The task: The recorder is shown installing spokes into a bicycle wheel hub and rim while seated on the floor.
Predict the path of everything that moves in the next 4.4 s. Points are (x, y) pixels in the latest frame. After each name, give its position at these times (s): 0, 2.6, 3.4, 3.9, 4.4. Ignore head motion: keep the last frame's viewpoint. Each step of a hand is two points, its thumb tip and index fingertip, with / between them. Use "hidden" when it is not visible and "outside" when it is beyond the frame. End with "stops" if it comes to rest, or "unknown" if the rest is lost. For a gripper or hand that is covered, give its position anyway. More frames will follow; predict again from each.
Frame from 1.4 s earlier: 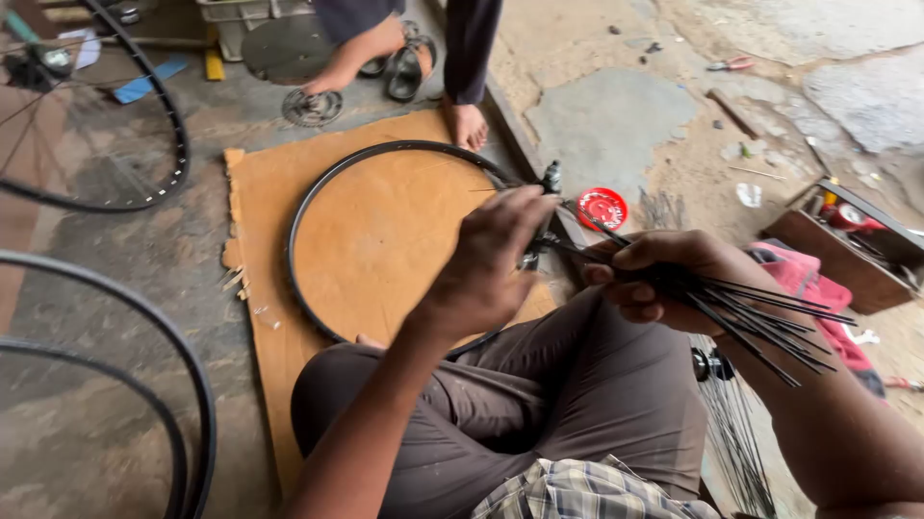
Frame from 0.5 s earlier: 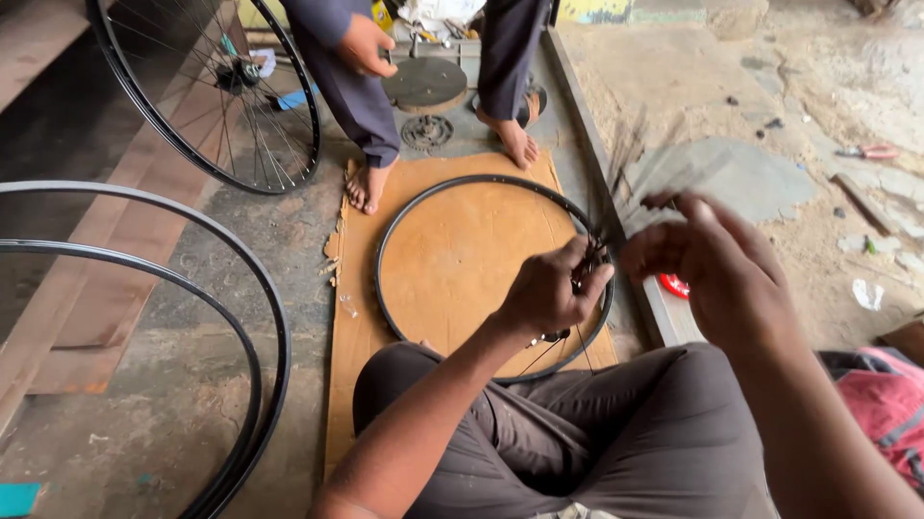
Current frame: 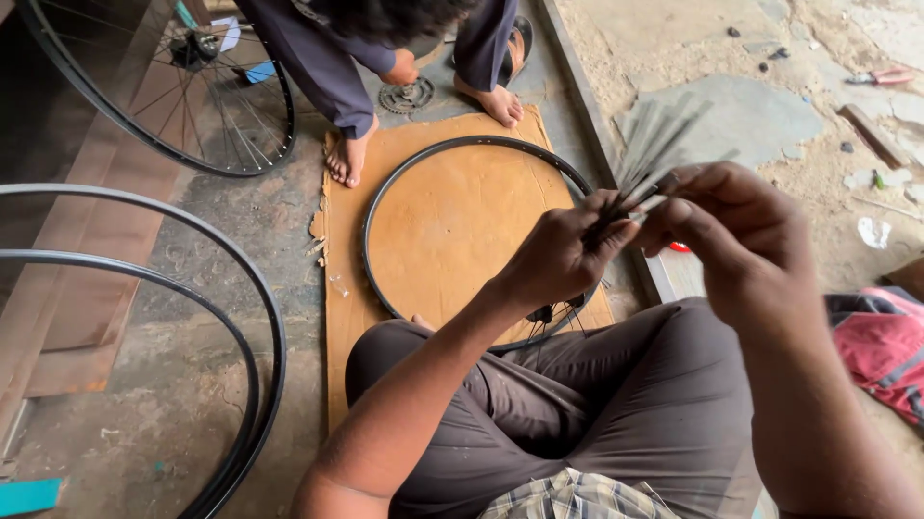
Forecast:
black wheel hub with spokes: (554, 306) (504, 255) (464, 286) (470, 251) (476, 243)
right hand: (677, 210)/(667, 194) (537, 356)/(539, 360) (533, 343)/(537, 340) (495, 310)/(508, 318) (490, 296)/(497, 304)

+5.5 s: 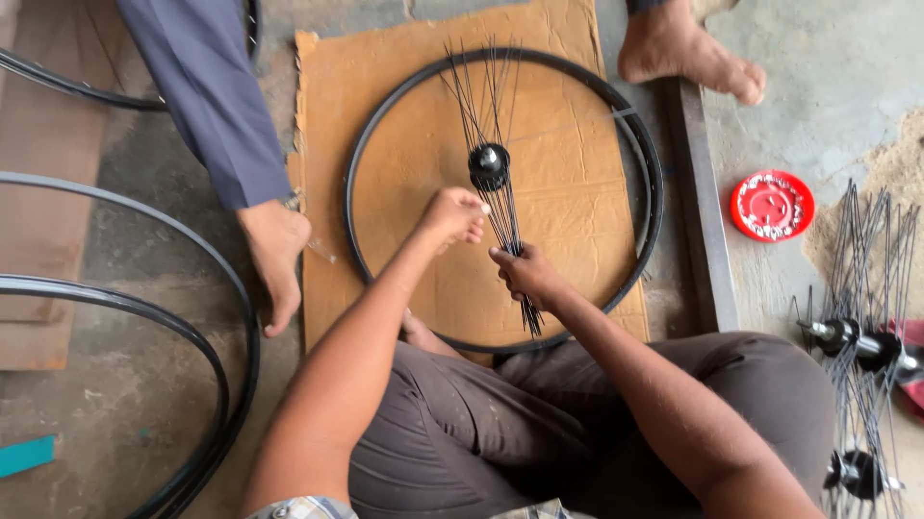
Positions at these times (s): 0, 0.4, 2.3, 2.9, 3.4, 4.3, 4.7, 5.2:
right hand: (492, 250)/(502, 263) (490, 248)/(501, 260) (482, 244)/(491, 255) (496, 254)/(505, 264) (490, 256)/(506, 262) (530, 209)/(549, 195) (494, 233)/(504, 236) (489, 228)/(491, 237)

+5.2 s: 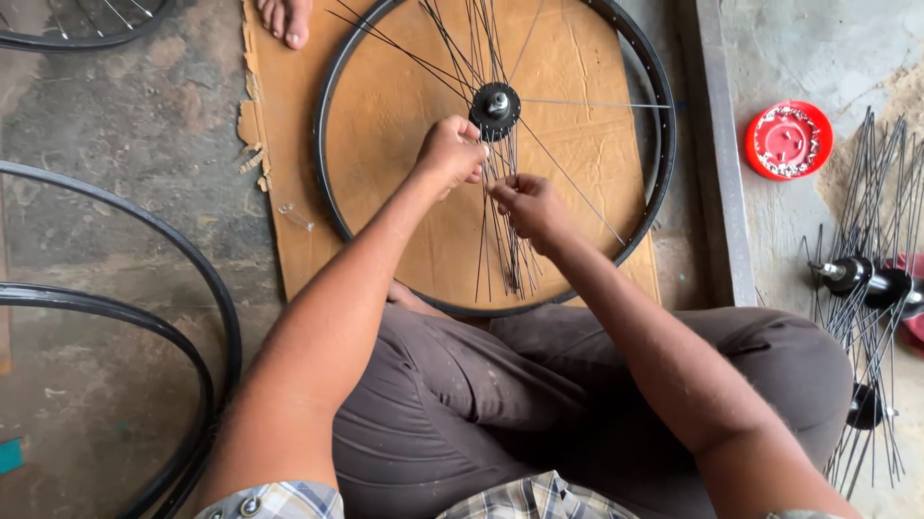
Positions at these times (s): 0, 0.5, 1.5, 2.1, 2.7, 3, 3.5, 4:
black wheel hub with spokes: (494, 111) (501, 114) (517, 95) (512, 89) (508, 82) (498, 94) (494, 97) (489, 84)
left hand: (484, 149)/(477, 137) (487, 150)/(480, 138) (519, 147)/(513, 150) (531, 150)/(530, 152) (527, 147)/(527, 147) (526, 151)/(528, 150) (531, 153)/(532, 153) (528, 143)/(530, 146)
right hand: (494, 183)/(496, 194) (496, 182)/(493, 188) (537, 160)/(533, 168) (561, 140)/(564, 141) (550, 147)/(560, 140) (565, 140)/(565, 134) (562, 132)/(564, 127) (527, 206)/(528, 149)

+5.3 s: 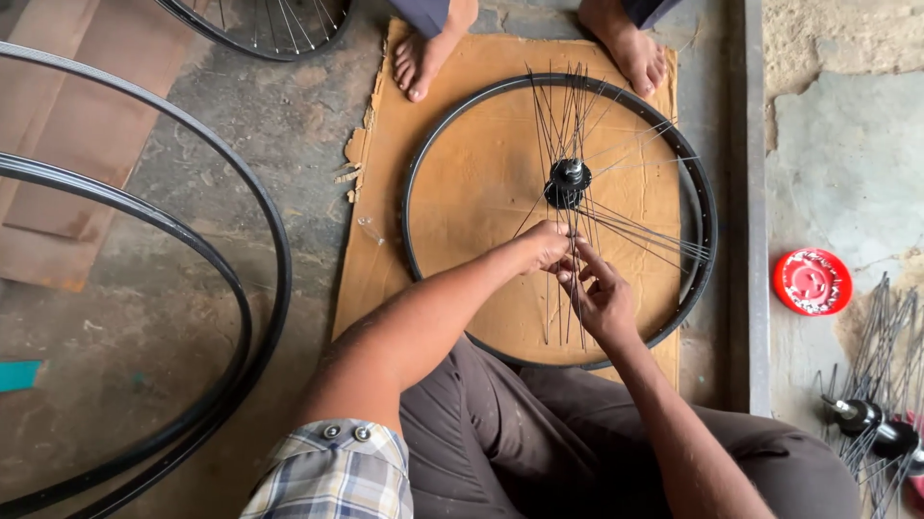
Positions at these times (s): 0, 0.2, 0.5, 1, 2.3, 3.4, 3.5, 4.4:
left hand: (580, 243)/(585, 246) (581, 242)/(586, 247) (582, 244)/(584, 248) (579, 248)/(582, 246) (537, 246)/(538, 251) (529, 249)/(529, 252) (520, 244)/(520, 248) (583, 259)/(590, 260)
right hand: (562, 277)/(580, 243) (563, 276)/(581, 241) (572, 272)/(594, 235) (581, 270)/(578, 242) (583, 268)/(576, 257) (611, 250)/(612, 245) (610, 248)/(610, 243) (581, 294)/(576, 281)

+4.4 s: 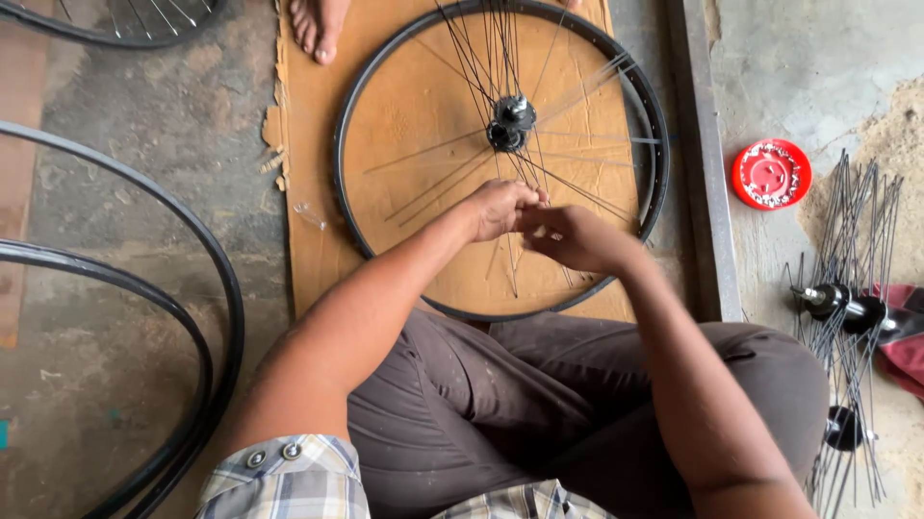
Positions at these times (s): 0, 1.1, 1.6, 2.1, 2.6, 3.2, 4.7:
black wheel hub with spokes: (510, 123) (520, 132) (505, 132) (497, 129) (511, 193) stops
black bicycle rim: (500, 159) (520, 136) (497, 125) (518, 137) (504, 301) (503, 303) (491, 301)
left hand: (536, 196)/(544, 194) (561, 239)/(564, 234) (560, 233)/(560, 231) (559, 231)/(561, 226) (549, 231)/(550, 230) stops
right hand: (533, 237)/(527, 224) (669, 190)/(679, 202) (646, 173)/(636, 203) (726, 195)/(707, 236) (757, 218)/(715, 250) (771, 224)/(729, 244) (771, 193)/(741, 224)

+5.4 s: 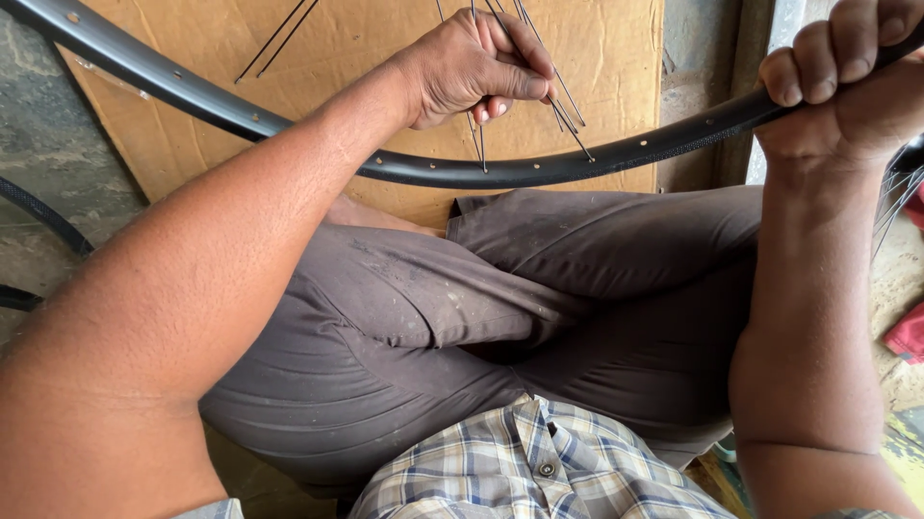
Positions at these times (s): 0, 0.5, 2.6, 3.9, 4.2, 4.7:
black wheel hub with spokes: (494, 7) outside outside outside outside outside
black bicycle rim: (462, 173) (462, 174) outside outside outside outside
left hand: (548, 86)/(545, 79) (553, 96)/(552, 91) (539, 19)/(565, 69) (536, 37)/(569, 79) (538, 41)/(571, 82) (547, 39)/(584, 85)
right hand: outside/(876, 59) outside/(851, 41) outside (624, 138)/(615, 131) stops

